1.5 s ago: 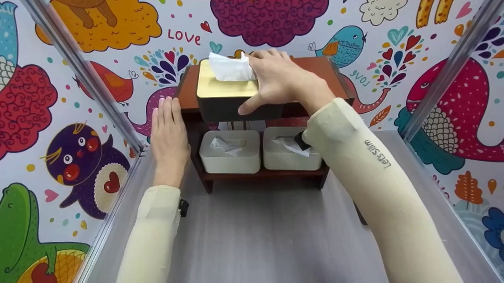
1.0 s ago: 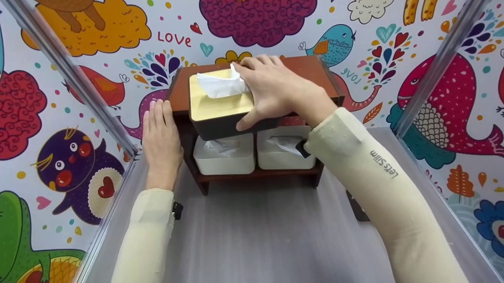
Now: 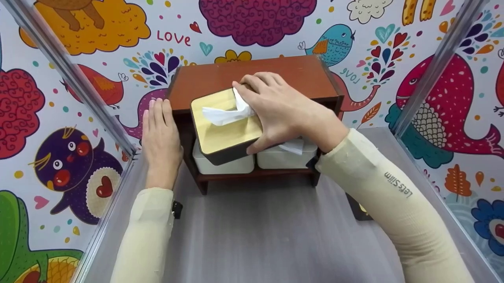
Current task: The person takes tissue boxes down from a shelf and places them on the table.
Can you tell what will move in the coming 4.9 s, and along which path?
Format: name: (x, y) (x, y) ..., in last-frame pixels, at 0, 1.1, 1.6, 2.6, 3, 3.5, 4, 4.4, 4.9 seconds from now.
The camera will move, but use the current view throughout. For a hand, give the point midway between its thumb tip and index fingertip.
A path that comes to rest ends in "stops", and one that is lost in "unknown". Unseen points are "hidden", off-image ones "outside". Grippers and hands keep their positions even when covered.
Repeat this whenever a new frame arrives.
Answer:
black tissue box with wooden lid: (239, 123) (242, 152) (251, 163) (270, 181) (278, 186) (288, 193) (300, 197) (307, 201) (314, 205)
right hand: (239, 120) (243, 152) (252, 163) (269, 181) (277, 186) (286, 193) (298, 198) (305, 203) (312, 207)

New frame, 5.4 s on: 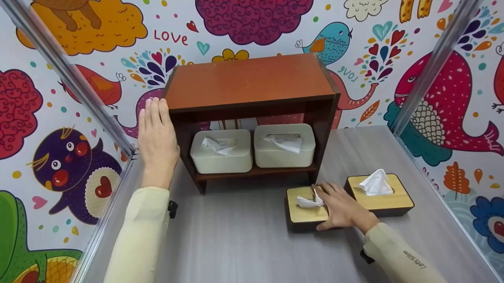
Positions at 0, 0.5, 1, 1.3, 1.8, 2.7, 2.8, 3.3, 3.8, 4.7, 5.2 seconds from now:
right hand: (315, 210) (317, 212) (318, 213) (317, 211) (309, 202) (286, 190) (283, 187) (271, 171) (264, 159) (270, 147) (271, 147)

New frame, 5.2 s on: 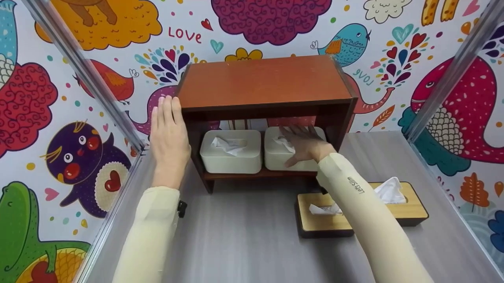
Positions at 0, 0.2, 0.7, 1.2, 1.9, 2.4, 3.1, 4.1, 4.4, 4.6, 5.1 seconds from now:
white tissue box: (295, 149) (295, 149) (295, 151) (295, 152) (294, 157) (293, 165) (293, 174) (287, 193) (281, 197) (277, 199) (265, 205)
right hand: (282, 150) (281, 151) (281, 152) (281, 154) (281, 159) (280, 169) (280, 180) (272, 197) (267, 201) (263, 203) (252, 210)

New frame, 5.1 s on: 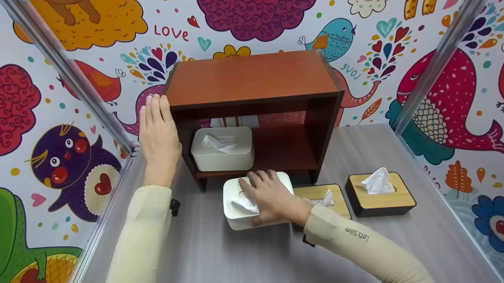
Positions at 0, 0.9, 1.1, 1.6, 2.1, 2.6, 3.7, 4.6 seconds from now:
right hand: (245, 206) (243, 214) (244, 214) (243, 212) (244, 213) (243, 214) (268, 190) (315, 176)

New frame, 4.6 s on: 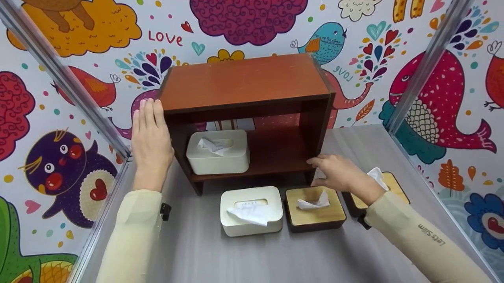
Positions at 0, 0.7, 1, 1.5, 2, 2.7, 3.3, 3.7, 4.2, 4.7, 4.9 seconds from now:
left hand: (161, 125) (164, 127) (182, 147) (213, 162) (226, 157) (234, 149) (231, 152) (232, 155) (232, 157) (235, 158) (239, 160)
right hand: (309, 178) (337, 160) (340, 146) (339, 122) (331, 97) (318, 102) unknown

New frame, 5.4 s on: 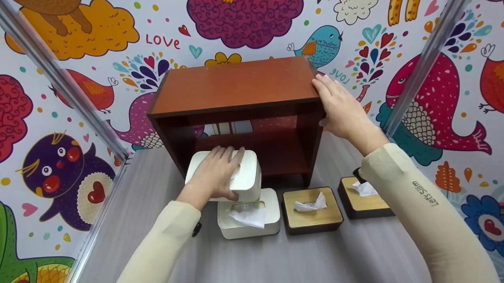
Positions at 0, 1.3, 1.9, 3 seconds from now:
white tissue box: (224, 175) (188, 204) (172, 210) (177, 218)
left hand: (240, 177) (205, 206) (188, 211) (192, 220)

